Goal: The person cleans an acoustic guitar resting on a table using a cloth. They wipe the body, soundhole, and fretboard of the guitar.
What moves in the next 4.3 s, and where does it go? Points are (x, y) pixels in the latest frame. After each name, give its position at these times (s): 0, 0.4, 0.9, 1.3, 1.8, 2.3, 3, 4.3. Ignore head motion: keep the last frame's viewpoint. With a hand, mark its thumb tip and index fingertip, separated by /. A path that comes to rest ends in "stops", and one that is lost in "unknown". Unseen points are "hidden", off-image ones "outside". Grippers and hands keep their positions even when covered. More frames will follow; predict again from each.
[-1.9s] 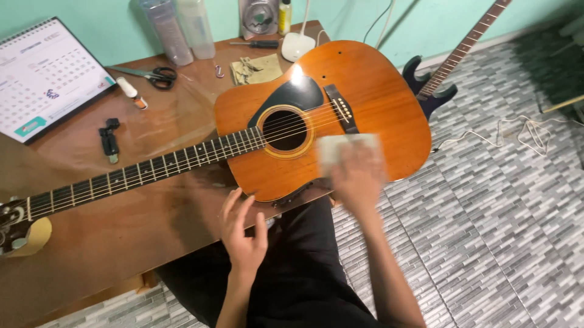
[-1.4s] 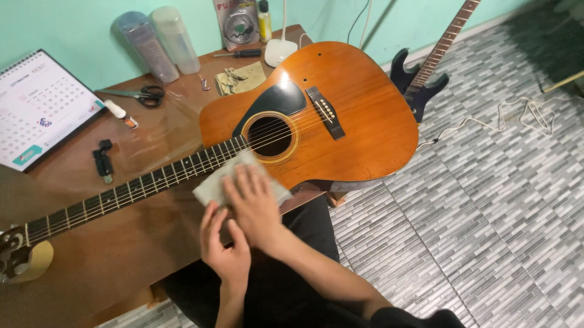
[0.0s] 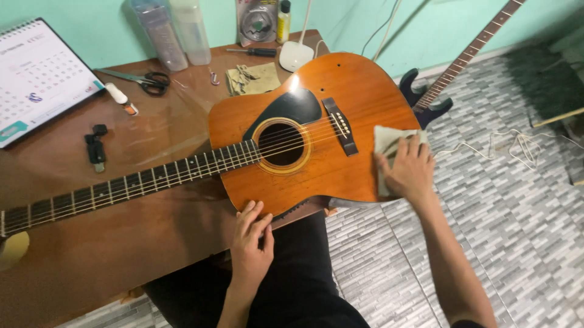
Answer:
light grey cleaning cloth: (394, 155) (338, 69) (340, 71) (383, 94) (407, 161) (289, 192) (202, 219) (23, 231)
left hand: (269, 225)/(271, 216) (271, 229)/(272, 217) (269, 225)/(269, 218) (269, 222)/(268, 217) (271, 225)/(270, 219) (259, 238)/(253, 225) (203, 217)/(192, 211) (21, 285)/(36, 260)
right hand: (379, 151)/(403, 139) (315, 70)/(327, 53) (334, 51)/(344, 65) (383, 78)/(391, 90) (404, 160)/(417, 138) (274, 213)/(269, 196) (220, 192)/(214, 188) (44, 243)/(9, 246)

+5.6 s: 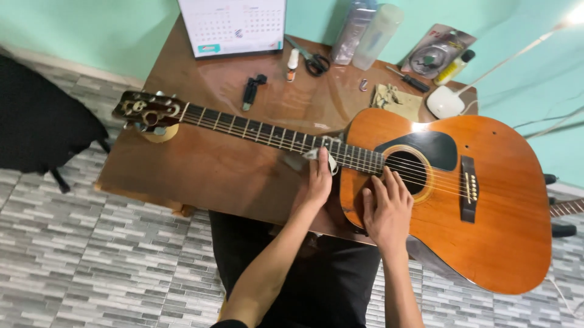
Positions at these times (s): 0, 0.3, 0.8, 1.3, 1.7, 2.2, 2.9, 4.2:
light grey cleaning cloth: (323, 155) (322, 166) (316, 172) (319, 168) (319, 170) (319, 173) (303, 174) (311, 169)
left hand: (328, 145)/(323, 151) (339, 169)/(331, 154) (312, 168)/(309, 168) (326, 166)/(311, 157) (322, 171)/(316, 157) (310, 169)/(310, 157) (309, 180)/(301, 163) (312, 172)/(312, 150)
right hand: (366, 190)/(373, 176) (364, 189)/(373, 177) (365, 190)/(375, 178) (366, 188)/(375, 177) (366, 189)/(374, 178) (367, 189)/(374, 179) (311, 181)/(307, 176) (390, 196)/(399, 188)

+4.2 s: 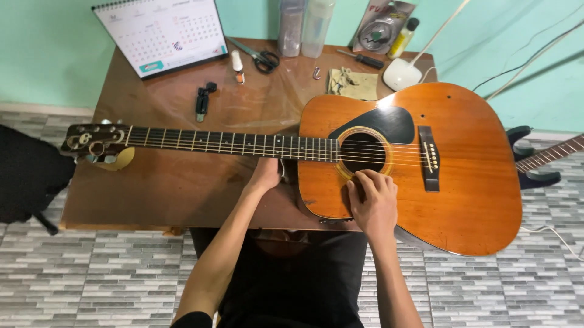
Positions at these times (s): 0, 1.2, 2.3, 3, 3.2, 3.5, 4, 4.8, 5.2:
light grey cleaning cloth: (280, 168) (181, 151) (278, 166) (278, 162) (278, 164) (277, 167) (206, 155) (131, 142) (166, 135)
left hand: (282, 171)/(278, 149) (190, 142)/(191, 139) (273, 172)/(274, 162) (281, 163)/(277, 154) (282, 165)/(279, 163) (288, 164)/(283, 152) (212, 153)/(204, 150) (136, 135)/(136, 137) (155, 129)/(152, 137)

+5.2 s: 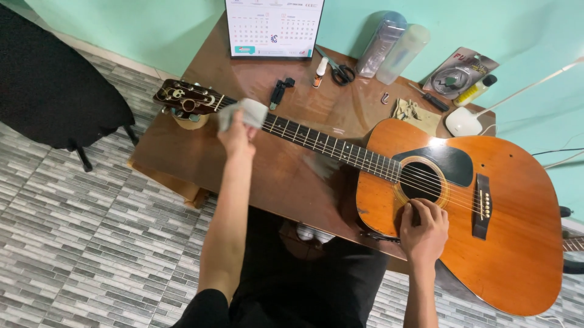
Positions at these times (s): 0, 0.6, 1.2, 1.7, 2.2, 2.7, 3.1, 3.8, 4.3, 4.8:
light grey cleaning cloth: (245, 114) (283, 131) (250, 115) (330, 148) (334, 151) (330, 163) (326, 166) stops
left hand: (240, 106)/(231, 112) (292, 125)/(276, 135) (255, 107)/(243, 116) (340, 140)/(320, 147) (341, 143)/(324, 147) (345, 175)/(339, 172) (330, 174)/(333, 165) (323, 173)/(326, 165) (337, 167)/(327, 164) (334, 161)/(325, 162)

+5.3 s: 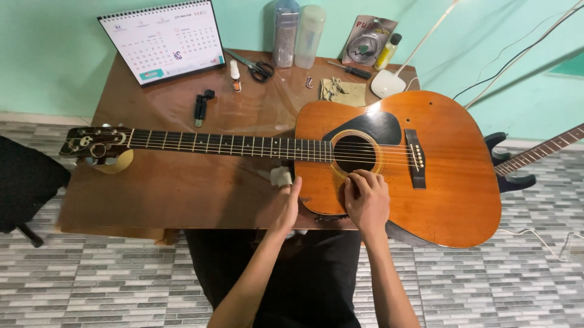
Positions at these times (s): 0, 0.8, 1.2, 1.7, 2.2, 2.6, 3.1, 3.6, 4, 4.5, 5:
light grey cleaning cloth: (281, 177) (272, 163) (284, 135) (274, 185) (278, 153) (308, 144) (352, 146) (352, 138) (298, 156) (277, 140) (311, 160)
left hand: (300, 178)/(296, 191) (280, 174)/(278, 168) (275, 147)/(272, 151) (271, 185)/(268, 180) (238, 146)/(230, 153) (244, 148)/(229, 154) (244, 144)/(233, 149) (242, 136)/(244, 134) (241, 156)/(245, 157) (258, 143)/(248, 147) (251, 167)/(257, 166)
right hand: (348, 179)/(349, 177) (347, 178)/(348, 175) (347, 179)/(348, 176) (341, 191)/(342, 176) (277, 160)/(273, 158) (313, 149)/(306, 146) (356, 157)/(347, 151) (362, 147)/(352, 144) (300, 166)/(293, 165) (275, 158)/(270, 157) (311, 176)/(315, 167)

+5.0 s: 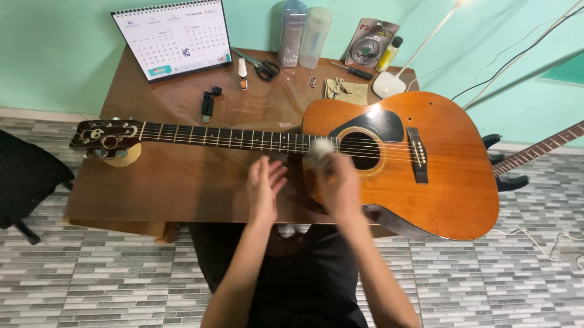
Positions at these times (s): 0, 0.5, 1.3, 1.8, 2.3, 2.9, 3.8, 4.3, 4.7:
light grey cleaning cloth: (320, 151) (293, 138) (355, 183) (314, 149) (350, 141) (315, 142) (329, 206) (330, 193) (353, 182)
left hand: (262, 157)/(266, 158) (301, 167)/(298, 140) (350, 184)/(351, 170) (276, 210)/(281, 203) (274, 171)/(278, 143) (279, 171)/(279, 143) (321, 199)/(312, 198) (313, 191)/(301, 180) (306, 184)/(291, 172)
right hand: (320, 167)/(324, 158) (368, 194)/(372, 180) (356, 187)/(358, 181) (319, 144)/(311, 141) (355, 154)/(348, 151) (321, 160)/(315, 152) (360, 195)/(363, 183) (363, 178)/(365, 169) (310, 198)/(311, 177)

